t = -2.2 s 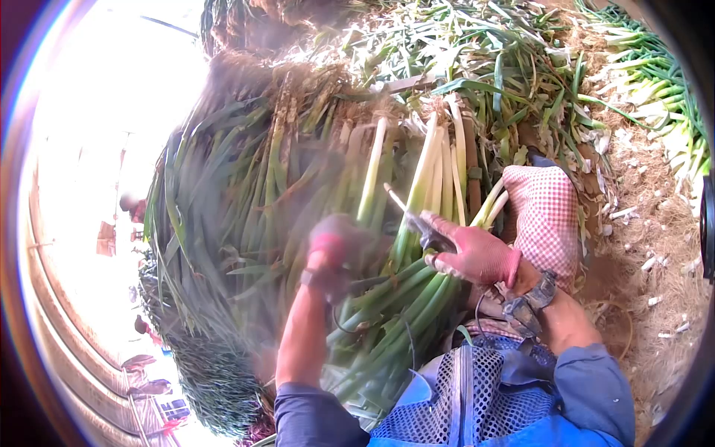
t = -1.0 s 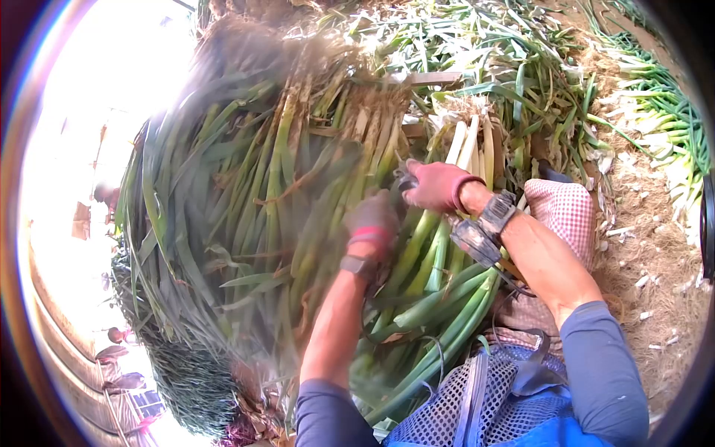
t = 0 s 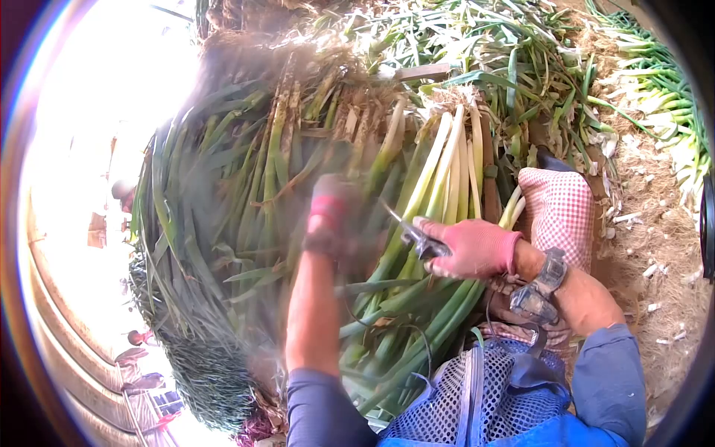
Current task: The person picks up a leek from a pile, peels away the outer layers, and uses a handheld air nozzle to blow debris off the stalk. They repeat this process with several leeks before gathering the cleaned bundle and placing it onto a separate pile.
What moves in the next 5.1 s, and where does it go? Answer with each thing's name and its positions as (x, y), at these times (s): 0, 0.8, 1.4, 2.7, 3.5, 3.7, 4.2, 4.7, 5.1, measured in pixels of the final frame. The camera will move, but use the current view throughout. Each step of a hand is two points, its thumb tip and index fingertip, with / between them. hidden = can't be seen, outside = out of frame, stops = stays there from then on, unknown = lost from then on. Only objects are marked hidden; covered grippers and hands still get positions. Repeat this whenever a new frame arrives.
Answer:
handheld air nozzle: (416, 237) (375, 219) (395, 141) (453, 243) (389, 218) (381, 228) (352, 232) (353, 166) (363, 193)
single leek: (373, 179) (353, 191) (360, 185) (355, 205) (363, 242) stops
single leek: hidden hidden hidden hidden (339, 190) (332, 195) (326, 210) (331, 198) (330, 199)
left hand: (354, 185)/(357, 184) (328, 170)/(321, 157) (372, 204)/(362, 190) (359, 214)/(340, 217) (336, 204)/(324, 198) (326, 205)/(315, 198) (329, 229)/(323, 226) (328, 221)/(318, 212) (332, 219)/(320, 209)
right hand: (436, 257)/(423, 212) (388, 229)/(392, 200) (398, 152)/(406, 132) (463, 272)/(462, 217) (401, 250)/(395, 200) (394, 253)/(388, 206) (362, 249)/(363, 213) (358, 177)/(361, 155) (369, 215)/(368, 184)

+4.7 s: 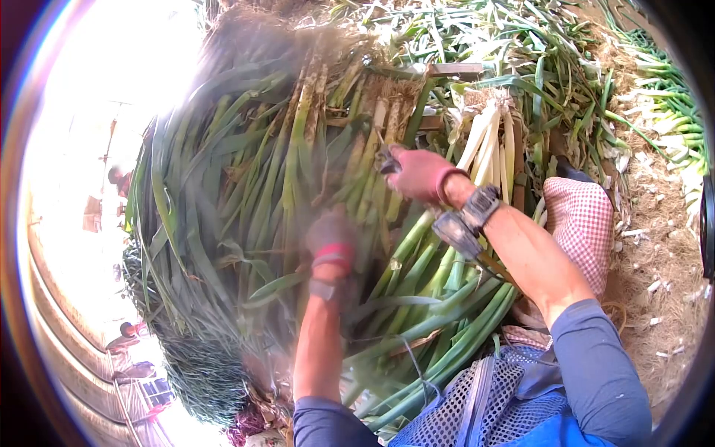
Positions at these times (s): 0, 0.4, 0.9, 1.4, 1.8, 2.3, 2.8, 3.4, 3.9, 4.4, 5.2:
handheld air nozzle: (388, 162) (401, 194) (394, 243) (389, 170) (400, 187) (416, 203) (486, 210) (452, 199) (453, 118) (455, 154) (433, 228)
single leek: (355, 196) (357, 197) (354, 203) (358, 210) (358, 214) (355, 221) (418, 238) (439, 246) (450, 255) (414, 244) (422, 268)
left hand: (351, 220)/(340, 210) (357, 219)/(343, 206) (352, 219)/(340, 206) (355, 220)/(353, 213) (354, 224)/(355, 220) (352, 232)/(352, 229) (403, 240)/(399, 232) (418, 262)/(412, 248) (436, 287)/(427, 260) (407, 241)/(399, 227) (374, 169)/(374, 165)
right hand: (395, 176)/(396, 151) (410, 219)/(405, 184) (407, 262)/(400, 215) (396, 186)/(398, 155) (406, 204)/(409, 171) (427, 228)/(423, 184) (489, 234)/(494, 188) (459, 225)/(452, 187) (454, 135)/(453, 129) (478, 173)/(460, 147) (440, 247)/(432, 205)

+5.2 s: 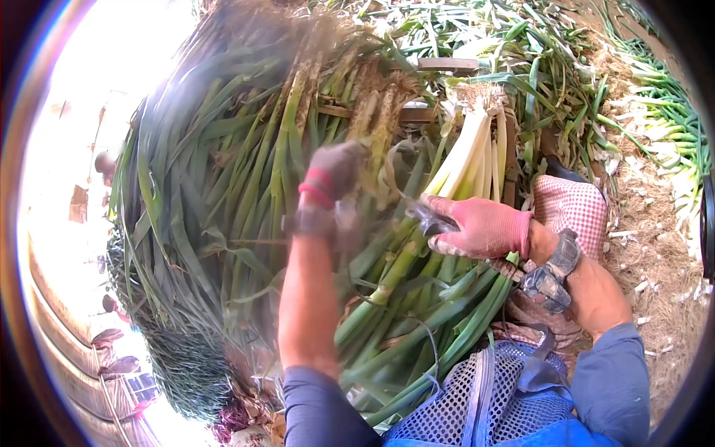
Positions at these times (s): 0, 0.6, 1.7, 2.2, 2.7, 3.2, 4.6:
handheld air nozzle: (427, 218) (405, 200) (425, 173) (443, 173) (445, 141) (422, 136) (420, 146)
single leek: (372, 173) (370, 187) (378, 190) (394, 200) (388, 196) (374, 193) (372, 209)
left hand: (367, 157)/(366, 153) (362, 190)/(359, 182) (381, 211)/(365, 204) (393, 227)/(383, 216) (392, 218)/(385, 203) (373, 221)/(373, 203) (372, 237)/(371, 219)
right hand: (435, 238)/(426, 195) (414, 222)/(417, 179) (436, 202)/(435, 166) (453, 203)/(457, 164) (447, 159)/(451, 125) (427, 155)/(429, 120) (426, 167)/(429, 132)

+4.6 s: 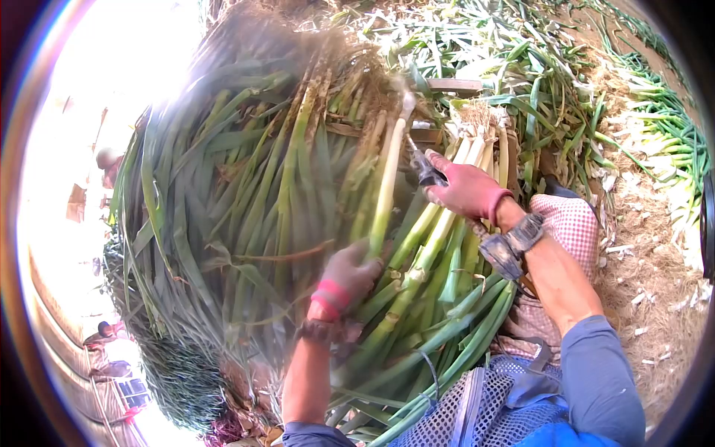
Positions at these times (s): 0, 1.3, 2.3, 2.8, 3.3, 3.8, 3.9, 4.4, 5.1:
handheld air nozzle: (426, 169) (398, 193) (408, 272) (404, 227) (402, 185) (421, 198) (411, 191) (415, 204) (454, 220)
single leek: (378, 229) (409, 261) hidden hidden hidden hidden hidden hidden hidden
single leek: hidden (362, 206) (362, 225) (359, 226) (363, 228) (376, 240) (376, 239) (381, 243) (424, 264)
left hand: (377, 257)/(376, 239) (361, 223)/(351, 210) (362, 238)/(344, 221) (363, 239)/(347, 223) (368, 242)/(353, 225) (383, 263)/(373, 238) (385, 264)/(376, 238) (392, 265)/(379, 236) (432, 303)/(412, 255)
right hand: (432, 189)/(435, 155) (397, 205)/(402, 175) (425, 299)/(415, 254) (412, 251)/(414, 213) (404, 197)/(412, 166) (425, 221)/(431, 181) (416, 212)/(421, 172) (420, 227)/(423, 182) (459, 241)/(453, 196)

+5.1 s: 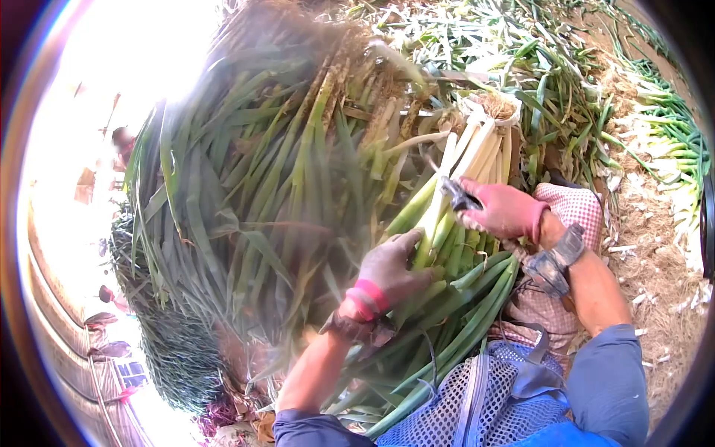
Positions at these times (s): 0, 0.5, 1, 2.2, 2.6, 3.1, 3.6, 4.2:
handheld air nozzle: (456, 193) (478, 189) (498, 178) hidden hidden hidden hidden hidden
single leek: (426, 235) (423, 215) (418, 205) hidden hidden hidden hidden hidden
pair of leafy leeks: (499, 277) (499, 277) (499, 277) (498, 264) (529, 248) hidden hidden hidden
left hand: (432, 272)/(415, 227) (422, 228)/(410, 209) (428, 219)/(410, 192) (456, 222)/(426, 167) (449, 214)/(426, 170) (478, 210)/(441, 173) (456, 212)/(431, 168) (467, 213)/(435, 166)
right hand: (459, 212)/(455, 172) (485, 205)/(489, 168) (502, 194)/(508, 161) (515, 219)/(515, 227) (547, 193)/(546, 194) (514, 198)/(504, 193) (515, 215)/(521, 218) (518, 199)/(520, 200)

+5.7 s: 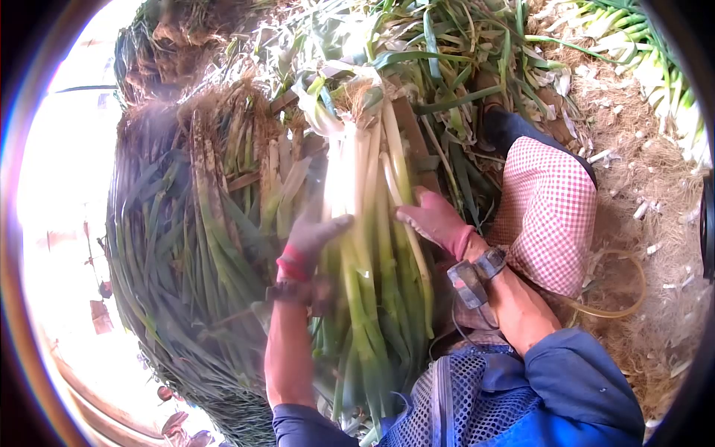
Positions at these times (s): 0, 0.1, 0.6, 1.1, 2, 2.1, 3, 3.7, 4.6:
bundle of peeled leeks: (371, 235) (371, 232) (371, 235) (384, 231) (385, 232) (385, 230) (186, 432) (342, 326) (355, 295)
loose leek leaf scrap: (316, 103) (316, 103) (319, 90) (335, 102) (339, 95) (339, 93) (113, 255) (251, 223) (355, 97)
left hand: (350, 214)/(338, 184) (352, 211)/(340, 184) (360, 218)/(345, 184) (367, 211)/(365, 187) (361, 211)/(367, 201) (362, 209)/(367, 198) outside/(130, 423) (354, 367)/(301, 317) (379, 308)/(325, 279)
right hand: (396, 208)/(404, 200) (395, 205)/(402, 197) (383, 190)/(375, 190) (386, 187)/(383, 195) (395, 189)/(387, 192) (391, 190)/(387, 193) unknown

